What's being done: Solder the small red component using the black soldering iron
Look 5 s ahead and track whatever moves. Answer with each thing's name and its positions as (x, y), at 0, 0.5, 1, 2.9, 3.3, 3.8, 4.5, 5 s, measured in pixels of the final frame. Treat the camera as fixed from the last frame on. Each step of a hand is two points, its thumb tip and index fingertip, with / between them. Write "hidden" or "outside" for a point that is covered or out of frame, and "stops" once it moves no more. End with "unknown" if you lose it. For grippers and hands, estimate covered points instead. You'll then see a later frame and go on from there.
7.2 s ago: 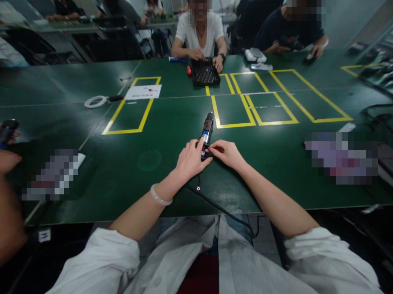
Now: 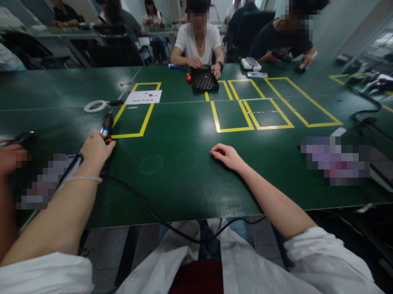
black corded soldering iron: (106, 127) (109, 129) (109, 129) hidden (113, 130) (170, 131) (207, 136) (207, 136)
small red component: (109, 140) (186, 142) (212, 152) stops
left hand: (118, 143)/(101, 139) (185, 136)/(187, 135) (212, 148)/(213, 144) unknown

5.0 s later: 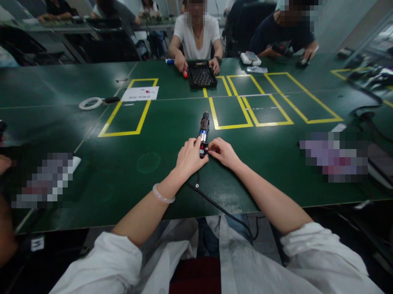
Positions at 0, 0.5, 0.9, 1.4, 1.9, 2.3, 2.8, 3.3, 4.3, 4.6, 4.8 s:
black corded soldering iron: (204, 133) (204, 133) (204, 132) (198, 131) (144, 123) (119, 120) stops
small red component: (207, 149) (206, 149) (205, 149) (194, 148) (141, 136) (117, 133) (120, 133) (146, 137) (208, 149) stops
left hand: (205, 155)/(201, 138) (207, 154)/(201, 137) (208, 150)/(200, 135) (198, 148)/(192, 133) (149, 138)/(139, 130) (125, 133)/(114, 128) (125, 132)/(113, 130) unknown

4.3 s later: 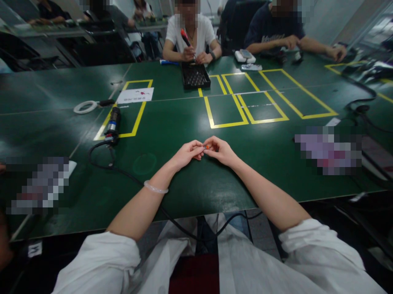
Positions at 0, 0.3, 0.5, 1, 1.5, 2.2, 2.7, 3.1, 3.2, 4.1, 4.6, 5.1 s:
black corded soldering iron: (113, 123) (113, 123) (113, 123) (113, 123) (113, 123) (113, 123) (112, 122) (122, 123) (125, 123) (197, 131) stops
left hand: (205, 149)/(203, 149) (206, 150)/(203, 146) (205, 151)/(202, 147) (204, 151)/(201, 147) (205, 151)/(201, 147) (173, 135)/(171, 129) (123, 140)/(111, 133) unknown

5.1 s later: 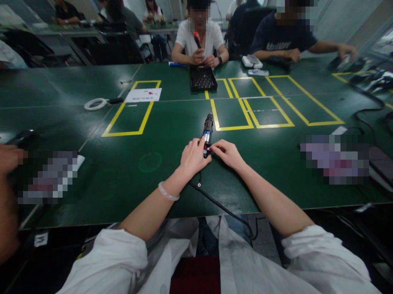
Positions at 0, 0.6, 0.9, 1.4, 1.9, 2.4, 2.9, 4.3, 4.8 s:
black corded soldering iron: (208, 133) (207, 132) (208, 132) (204, 131) (159, 129) (106, 125) stops
small red component: (209, 149) (208, 148) (208, 148) (200, 149) (156, 144) hidden hidden (209, 150) (207, 150)
left hand: (209, 155)/(205, 138) (212, 150)/(205, 136) (211, 150)/(204, 136) (203, 150)/(198, 135) (162, 143)/(153, 133) (115, 137)/(100, 136) (106, 136)/(96, 135) (210, 153)/(207, 150) (209, 154)/(206, 149)

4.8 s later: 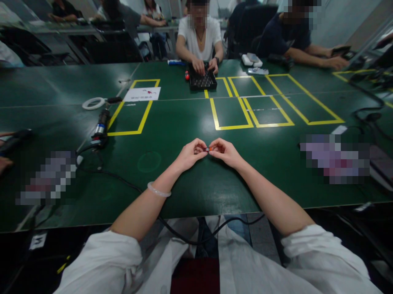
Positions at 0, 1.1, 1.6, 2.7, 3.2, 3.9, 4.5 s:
black corded soldering iron: (101, 127) (101, 127) (100, 125) (197, 131) (210, 134) stops
right hand: (209, 153)/(210, 149) (209, 153)/(210, 149) (209, 153)/(210, 150) (212, 149)/(214, 145) (213, 151)/(217, 148) (211, 153)/(214, 149) (214, 145)/(211, 151)

